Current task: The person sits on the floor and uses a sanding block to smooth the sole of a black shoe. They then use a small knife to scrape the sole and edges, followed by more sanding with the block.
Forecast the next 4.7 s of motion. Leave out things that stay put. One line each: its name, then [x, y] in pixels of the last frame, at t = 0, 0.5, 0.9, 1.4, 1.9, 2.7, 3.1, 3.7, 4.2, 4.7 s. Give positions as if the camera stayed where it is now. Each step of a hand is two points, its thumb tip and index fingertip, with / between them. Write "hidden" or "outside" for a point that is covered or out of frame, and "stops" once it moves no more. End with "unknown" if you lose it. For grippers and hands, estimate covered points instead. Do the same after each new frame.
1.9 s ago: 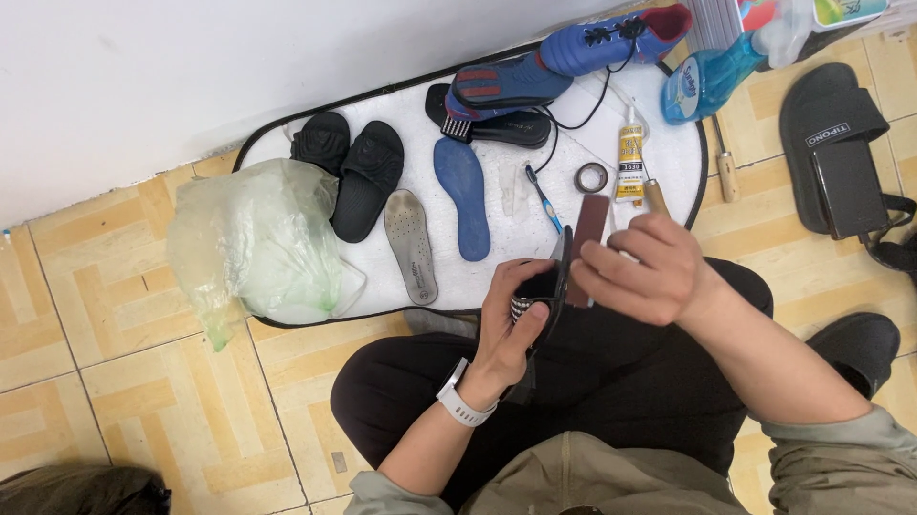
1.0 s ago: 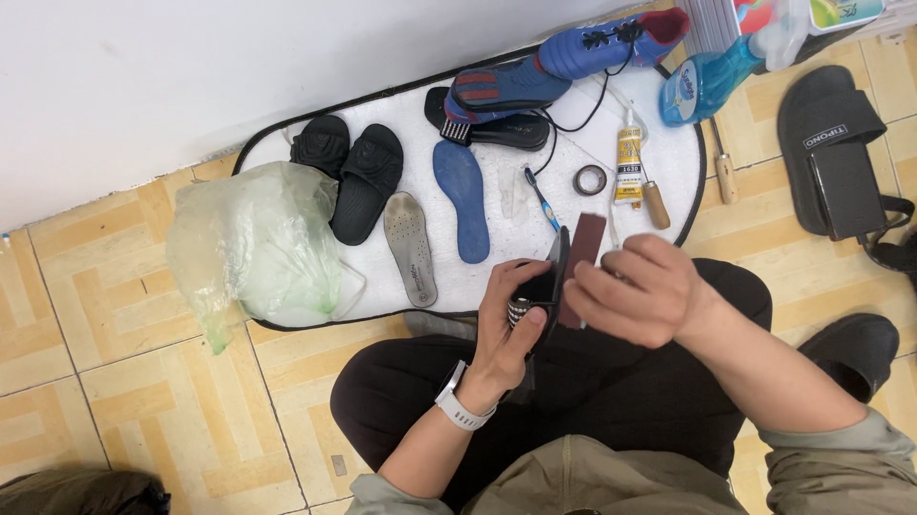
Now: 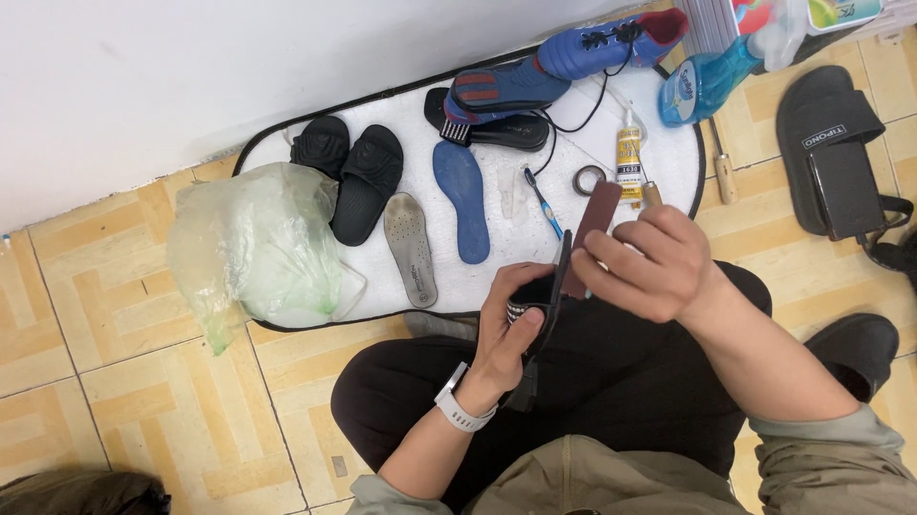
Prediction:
black heeled sandal: [543, 310] [542, 314] [541, 309] [537, 305] [527, 301] [526, 294] [528, 296] [528, 294] [534, 304] [535, 301]
reddish-brown sanding block: [590, 239] [577, 277] [581, 243] [589, 266] [584, 300] [583, 286] [577, 296] [592, 287] [593, 269] [575, 271]
left hand: [533, 305]/[547, 264] [532, 307]/[547, 264] [532, 303]/[543, 262] [533, 305]/[542, 261] [524, 305]/[523, 258] [536, 315]/[519, 260] [541, 317]/[523, 261] [544, 317]/[521, 262] [526, 299]/[525, 258] [538, 310]/[533, 265]
right hand: [574, 268]/[571, 270] [570, 282]/[566, 294] [566, 262]/[566, 268] [576, 275]/[576, 279] [595, 305]/[573, 306] [600, 288]/[567, 287] [588, 309]/[561, 297] [604, 289]/[578, 286] [596, 275]/[576, 282] [576, 281]/[563, 287]

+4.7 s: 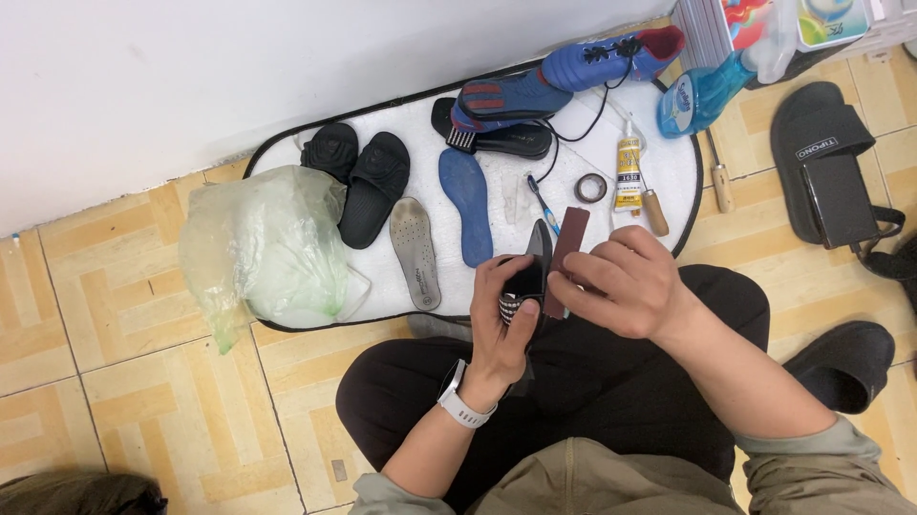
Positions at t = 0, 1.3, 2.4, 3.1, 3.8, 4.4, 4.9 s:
black heeled sandal: [529, 293] [537, 315] [562, 306] [554, 294] [557, 303] [529, 296] [515, 318]
reddish-brown sanding block: [566, 262] [610, 218] [610, 292] [611, 245] [610, 217] [580, 269] [576, 269]
left hand: [531, 301]/[527, 259] [518, 299]/[546, 266] [588, 338]/[581, 264] [577, 321]/[574, 257] [580, 334]/[580, 268] [502, 260]/[500, 245] [498, 243]/[513, 267]
right hand: [566, 271]/[554, 278] [626, 213]/[598, 226] [617, 305]/[592, 301] [605, 243]/[593, 251] [613, 217]/[592, 230] [583, 257]/[571, 264] [577, 269]/[557, 281]

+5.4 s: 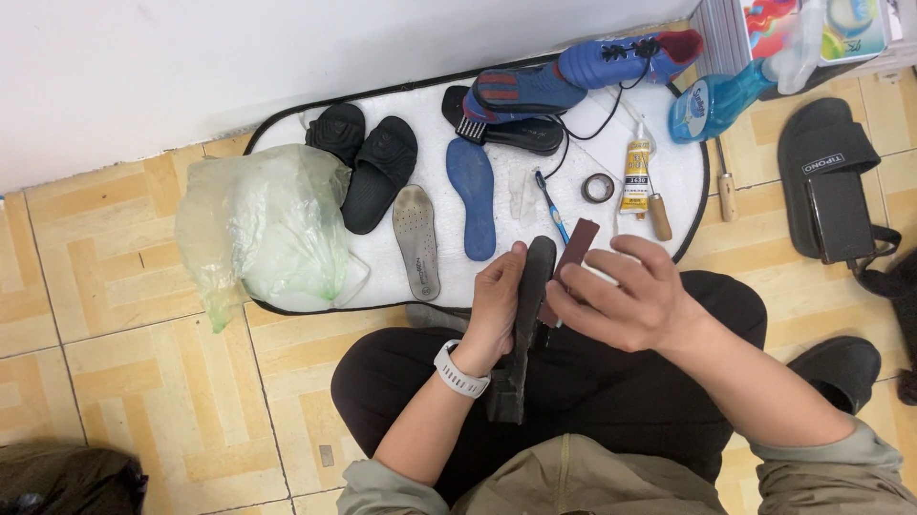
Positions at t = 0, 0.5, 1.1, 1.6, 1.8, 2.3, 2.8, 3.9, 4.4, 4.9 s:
black heeled sandal: [524, 323] [528, 332] [530, 333] [528, 333] [527, 330] [535, 329] [564, 288] [564, 286] [556, 308] [544, 297]
reddish-brown sanding block: [567, 270] [572, 222] [590, 242] [573, 251] [580, 252] [591, 217] [580, 248] [602, 220] [603, 274] [594, 256]
left hand: [521, 242]/[533, 273] [524, 245]/[535, 274] [526, 249]/[538, 278] [525, 251]/[535, 280] [525, 250]/[535, 280] [521, 254]/[533, 280] [555, 277]/[538, 245] [555, 287]/[532, 240] [548, 287]/[522, 250] [534, 295]/[572, 255]
right hand: [564, 280]/[554, 282] [557, 245]/[554, 243] [572, 250]/[570, 258] [560, 257]/[559, 267] [570, 255]/[566, 265] [579, 223]/[576, 247] [598, 235]/[572, 241] [602, 212]/[585, 228] [598, 266]/[594, 277] [593, 245]/[583, 245]

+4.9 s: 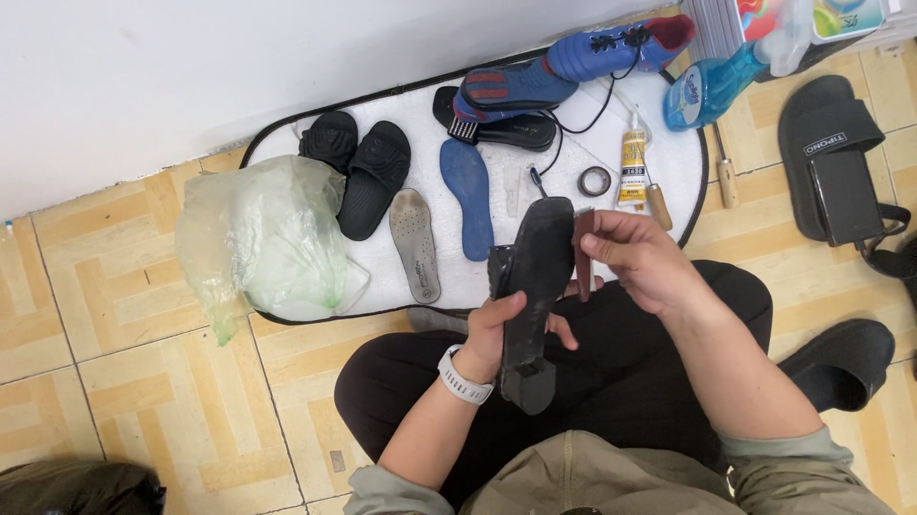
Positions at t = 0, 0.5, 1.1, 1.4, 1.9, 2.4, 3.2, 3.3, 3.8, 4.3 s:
black heeled sandal: [533, 298] [519, 305] [519, 310] [521, 311] [527, 315] [526, 317] [520, 306] [517, 301] stops
reddish-brown sanding block: [583, 253] [561, 226] [550, 235] [544, 246] [570, 221] [539, 260] [584, 213] [560, 258] [583, 227] [573, 251]
left hand: [523, 296]/[560, 254] [462, 256]/[548, 251] [484, 261]/[549, 260] [489, 262]/[548, 258] [489, 269]/[560, 266] [490, 273]/[554, 267] [476, 260]/[550, 258] [477, 268]/[541, 267] [471, 266]/[534, 266] [471, 265]/[539, 260]
right hand: [582, 242]/[571, 243] [552, 243]/[546, 242] [544, 244]/[540, 254] [539, 242]/[535, 255] [565, 218]/[550, 229] [542, 258]/[531, 269] [579, 215]/[569, 228] [565, 251]/[554, 265] [574, 240]/[569, 251] [573, 246]/[561, 263]

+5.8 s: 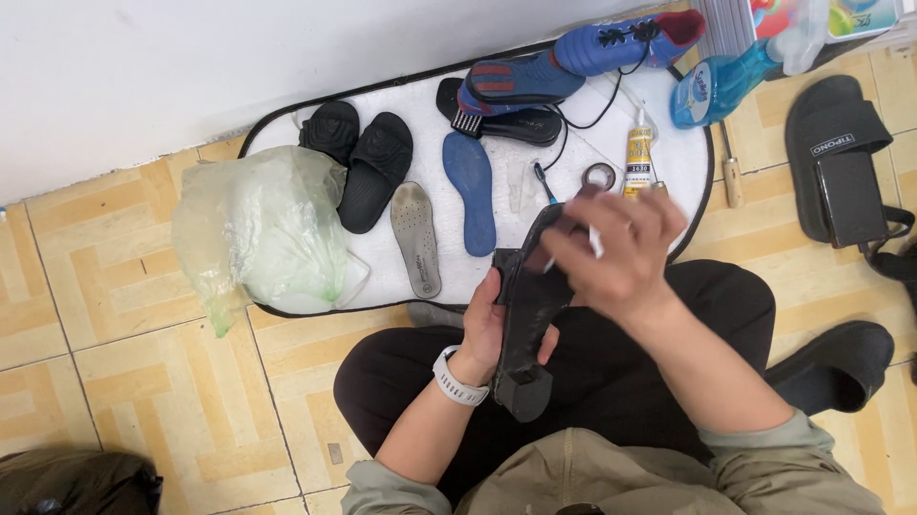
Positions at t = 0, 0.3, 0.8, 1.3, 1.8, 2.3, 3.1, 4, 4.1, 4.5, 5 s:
black heeled sandal: [529, 308] [529, 309] [530, 304] [520, 299] [523, 293] [520, 294] [516, 275] [495, 272] stops
reddish-brown sanding block: [563, 227] [556, 234] [583, 222] [550, 264] [588, 221] [558, 272] [530, 304] [552, 265] [530, 304] [527, 308] [544, 292]
left hand: [491, 267]/[556, 255] [493, 274]/[553, 267] [492, 259]/[558, 253] [483, 260]/[546, 249] [484, 249]/[550, 242] [478, 265]/[544, 262] [453, 273]/[531, 228] [442, 276]/[495, 214] [444, 276]/[497, 215] [440, 282]/[487, 212] [448, 313]/[479, 225]
right hand: [561, 227]/[548, 241] [559, 230]/[545, 242] [578, 211]/[564, 234] [553, 260]/[541, 272] [584, 209]/[573, 228] [563, 277]/[555, 285] [535, 307]/[521, 310] [540, 272]/[537, 275] [526, 302]/[524, 303] [527, 314]/[526, 317] [537, 293]/[538, 304]

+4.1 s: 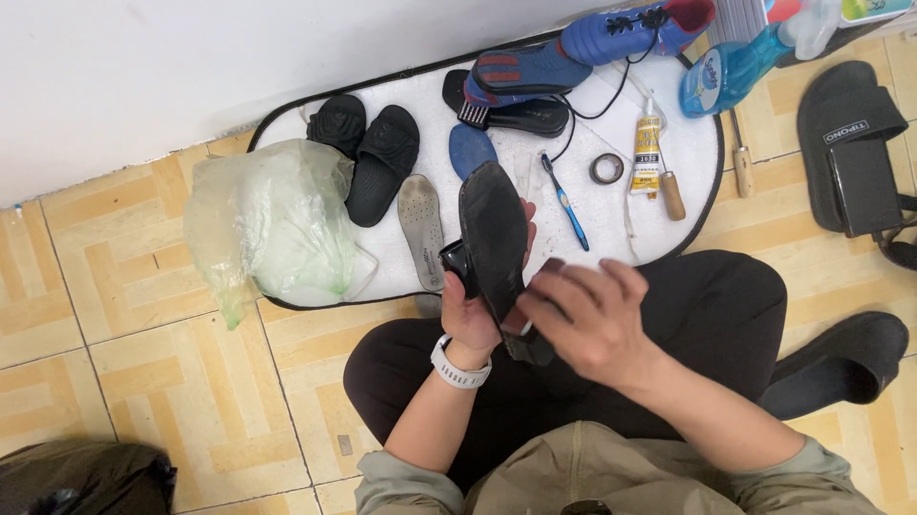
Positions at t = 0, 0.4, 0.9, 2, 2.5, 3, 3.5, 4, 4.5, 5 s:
black heeled sandal: [497, 262] [495, 263] [496, 264] [481, 268] [479, 263] [476, 263] [479, 262] [486, 265] [491, 259] [503, 263]
reddish-brown sanding block: [533, 296] [531, 301] [547, 284] [528, 297] [538, 283] [537, 267] [519, 290] [532, 259] [527, 271] [547, 246]
left hand: [447, 270]/[500, 208] [443, 275]/[490, 205] [450, 305]/[481, 218] [442, 301]/[471, 224] [434, 298]/[459, 221] [434, 289]/[462, 213] [437, 281]/[461, 215] [436, 274]/[460, 211] [451, 275]/[475, 215] [455, 257]/[496, 207]
right hand: [530, 295]/[528, 296] [530, 307]/[530, 310] [540, 285]/[542, 297] [523, 298]/[533, 304] [527, 286]/[534, 291] [528, 282]/[529, 282] [526, 288]/[521, 292] [539, 250]/[530, 258] [536, 264]/[522, 269] [565, 237]/[552, 244]

